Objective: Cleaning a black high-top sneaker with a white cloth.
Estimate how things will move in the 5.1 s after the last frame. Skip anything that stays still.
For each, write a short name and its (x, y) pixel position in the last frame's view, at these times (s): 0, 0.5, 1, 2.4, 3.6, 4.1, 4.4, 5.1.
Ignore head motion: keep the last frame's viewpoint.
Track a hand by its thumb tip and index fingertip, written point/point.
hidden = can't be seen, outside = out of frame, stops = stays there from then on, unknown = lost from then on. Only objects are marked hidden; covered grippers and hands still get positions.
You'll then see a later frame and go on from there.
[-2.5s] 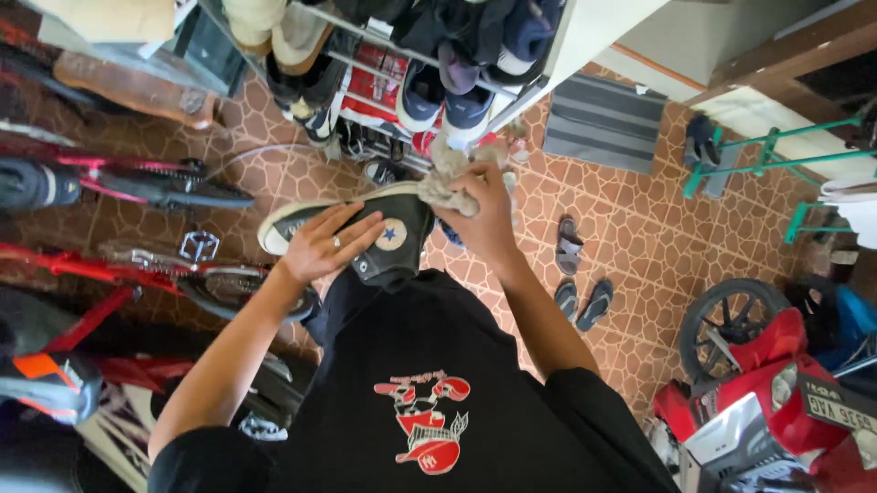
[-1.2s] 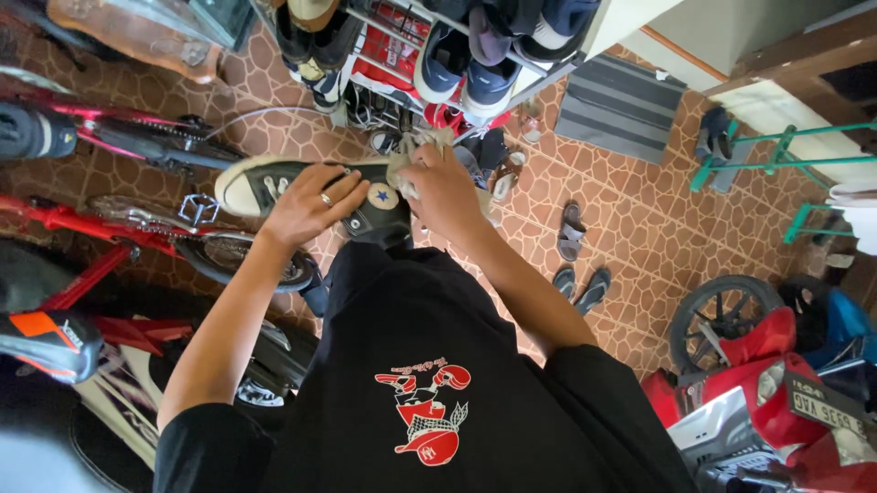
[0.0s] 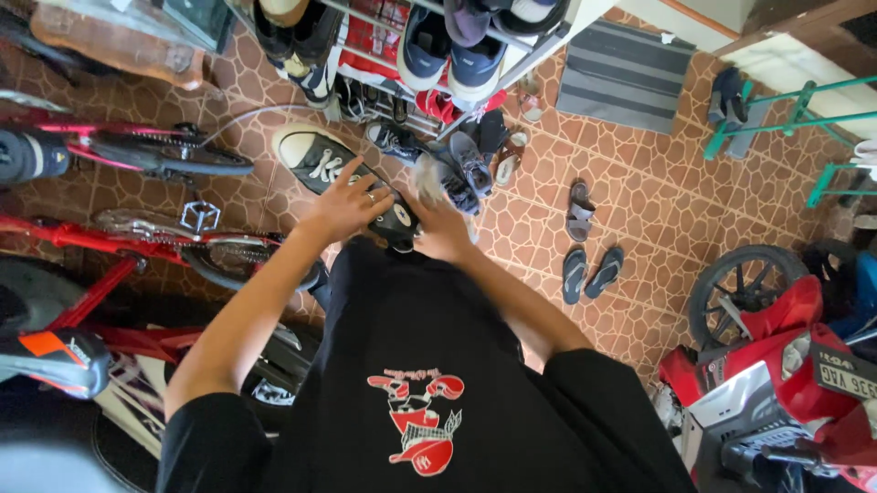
black high-top sneaker: (343, 183) (354, 147) (308, 131) (346, 11) (331, 12) (345, 12) hidden hidden
off-white cloth: (430, 185) (378, 231) (356, 199) (337, 108) (337, 105) (321, 147) (340, 181) (365, 209)
left hand: (367, 214)/(390, 196) (360, 194)/(341, 164) (308, 170)/(298, 148) (364, 27)/outside (345, 8)/outside (310, 136)/(334, 149) (336, 185)/(342, 184) (362, 223)/(364, 218)
right hand: (400, 235)/(401, 183) (388, 213)/(396, 205) (312, 220)/(345, 184) (329, 49)/(362, 28) (334, 60)/(366, 33) (361, 145)/(351, 142) (352, 203)/(356, 192) (374, 238)/(383, 217)

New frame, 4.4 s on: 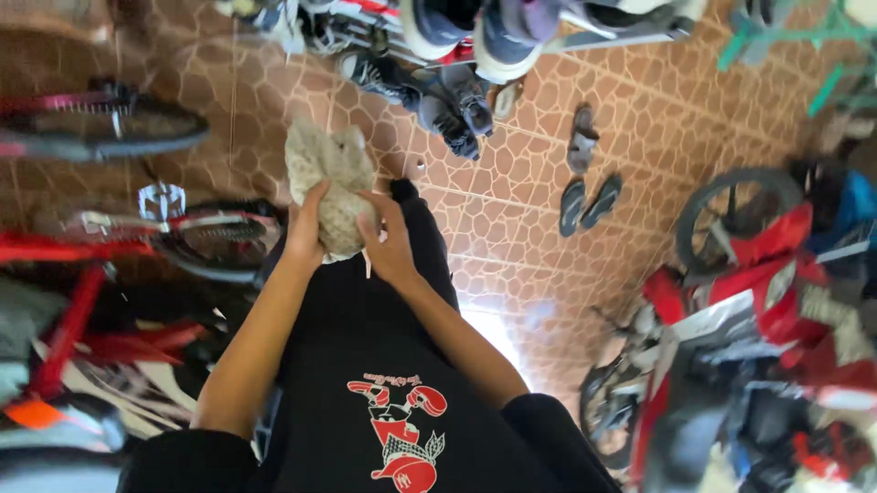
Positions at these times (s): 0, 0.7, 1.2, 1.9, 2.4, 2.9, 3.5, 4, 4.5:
black high-top sneaker: (380, 78) (380, 78) (380, 78) (386, 100) (391, 112) (341, 150) (344, 204) (372, 202) (361, 199)
off-white cloth: (330, 181) (359, 194) (369, 201) (374, 189) (361, 177) (357, 207) (352, 258) (368, 252) (370, 250)
left hand: (324, 185)/(329, 177) (358, 216)/(358, 206) (352, 204)/(356, 199) (363, 190)/(364, 187) (359, 187)/(348, 175) (385, 188)/(376, 194) (373, 247)/(366, 248) (397, 244)/(391, 240) (397, 240)/(391, 239)
right hand: (357, 219)/(358, 199) (377, 233)/(382, 201) (408, 166)/(417, 161) (423, 100)/(422, 92) (423, 113)/(419, 106) (408, 188)/(403, 179) (392, 212)/(391, 201) (412, 210)/(414, 202) (404, 239)/(398, 227)

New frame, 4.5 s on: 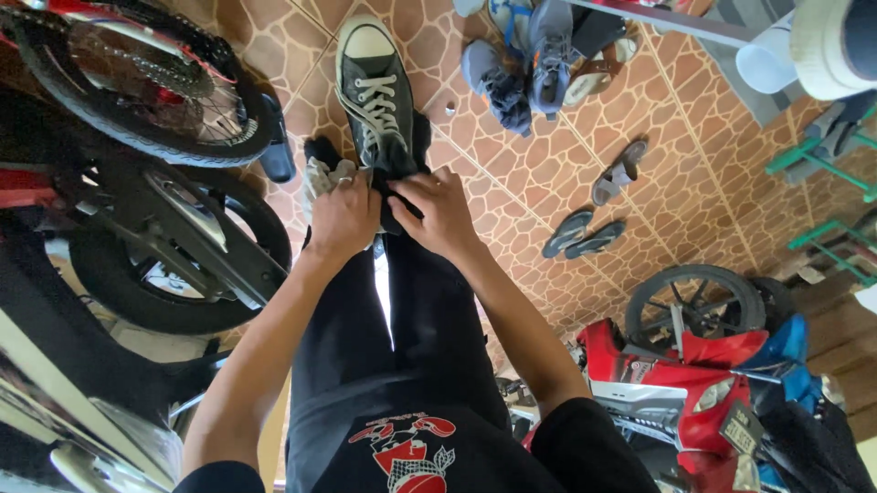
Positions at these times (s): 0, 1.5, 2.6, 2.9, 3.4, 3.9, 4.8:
black high-top sneaker: (377, 112) (390, 140) (395, 175) (403, 141) (465, 181) outside outside
off-white cloth: (323, 182) (390, 199) (361, 169) (427, 219) (501, 273) outside outside
left hand: (375, 190)/(365, 181) (406, 224)/(385, 186) (367, 136)/(343, 124) (464, 247)/(455, 216) (508, 319)/(517, 287) outside unknown
right hand: (393, 200)/(394, 178) (423, 186)/(423, 163) (420, 210)/(418, 199) (455, 197)/(432, 193) (506, 226)/(472, 215) (604, 367)/(562, 317) (591, 408)/(514, 320)

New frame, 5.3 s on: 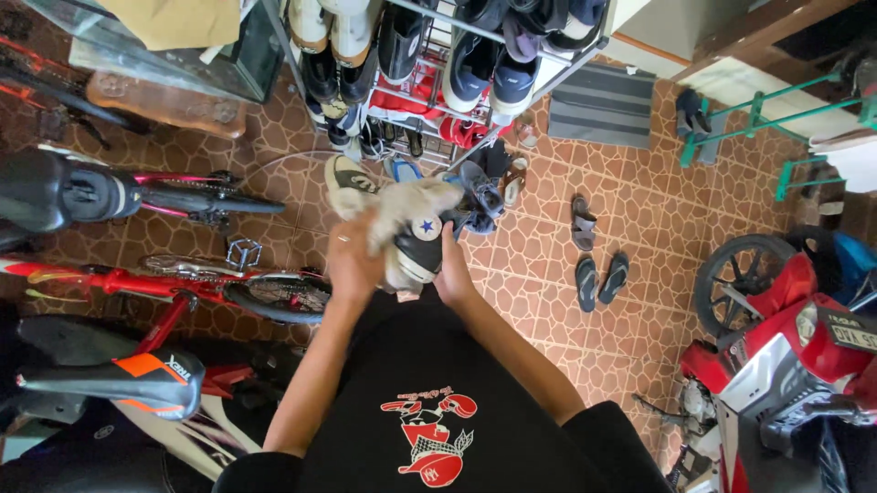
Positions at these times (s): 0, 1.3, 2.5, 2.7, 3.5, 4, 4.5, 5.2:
black high-top sneaker: (404, 226) (357, 211) (345, 241) (347, 233) (341, 225) (322, 207) (329, 213) (330, 248)
off-white cloth: (397, 216) (366, 231) (303, 204) (297, 202) (294, 191) (310, 267) (260, 221) (273, 217)
left hand: (386, 238)/(371, 209) (382, 257)/(366, 228) (286, 186)/(269, 188) (283, 173)/(271, 171) (295, 209)/(283, 183) (272, 201)/(300, 186) (217, 191)/(244, 182) (298, 184)/(274, 191)
right hand: (450, 225)/(422, 219) (416, 236)/(400, 239) (384, 254)/(377, 253) (374, 263)/(373, 244) (373, 255)/(372, 245) (360, 247)/(362, 227) (380, 250)/(375, 242) (362, 274)/(364, 251)

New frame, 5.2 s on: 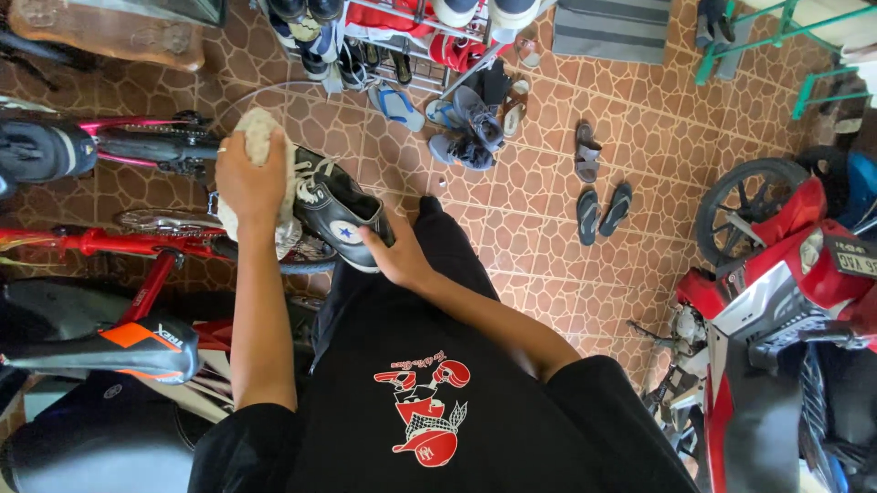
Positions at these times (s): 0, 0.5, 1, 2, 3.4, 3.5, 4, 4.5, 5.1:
black high-top sneaker: (326, 203) (335, 156) (333, 161) (361, 174) (365, 191) (360, 196) (398, 138) (422, 124) (463, 135)
off-white cloth: (260, 171) (364, 183) (356, 187) (335, 173) (310, 156) (305, 174) (371, 203) (463, 111) (519, 119)
left hand: (284, 133)/(258, 142) (403, 219)/(379, 203) (387, 212)/(364, 202) (372, 184)/(350, 179) (325, 139)/(302, 140) (304, 125)/(283, 127) (318, 160)/(340, 144) (405, 165)/(421, 133) (460, 167)/(467, 134)
right hand: (362, 230)/(363, 205) (384, 201)/(382, 197) (387, 201)/(382, 205) (398, 200)/(385, 203) (401, 210)/(394, 204) (395, 221)/(391, 205) (444, 221)/(455, 179) (514, 196)/(503, 162) (528, 163)/(499, 157)

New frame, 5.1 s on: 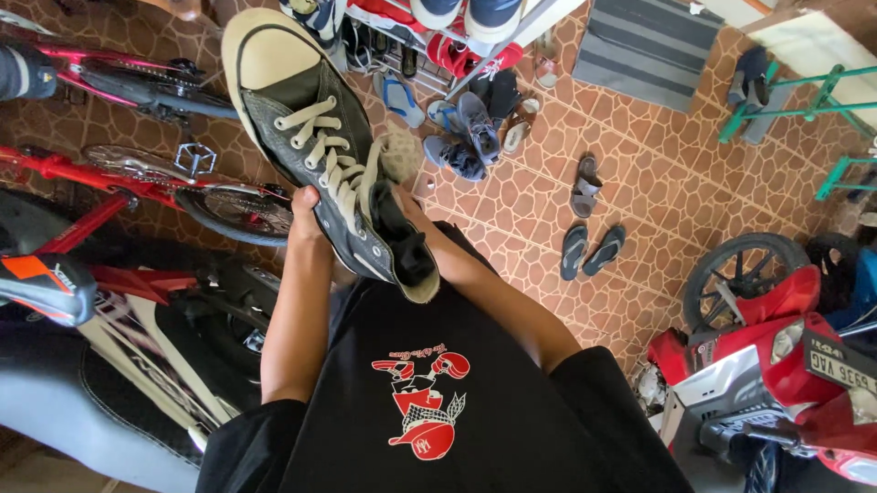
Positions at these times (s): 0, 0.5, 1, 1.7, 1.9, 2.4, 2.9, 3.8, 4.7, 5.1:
black high-top sneaker: (329, 157) (309, 142) (377, 194) (314, 195) (328, 203) (330, 207) (364, 190) (216, 196) (130, 155) (179, 171)
off-white cloth: (397, 153) (474, 162) (398, 95) (332, 160) (332, 125) (340, 127) (311, 218) (348, 231) (247, 188) (212, 222)
left hand: (309, 190)/(344, 156) (268, 160)/(307, 120) (329, 164)/(384, 152) (268, 173)/(324, 149) (281, 180)/(346, 172) (288, 188)/(338, 181) (354, 196)/(353, 176) (176, 214)/(228, 173) (118, 166)/(118, 157) (138, 165)/(195, 155)
right hand: (393, 202)/(376, 187) (497, 166)/(480, 145) (419, 124)/(430, 84) (350, 221)/(341, 182) (349, 166)/(344, 126) (348, 165)/(357, 133) (346, 242)/(327, 221) (336, 240)/(329, 214) (288, 234)/(278, 217) (191, 213)/(183, 174)

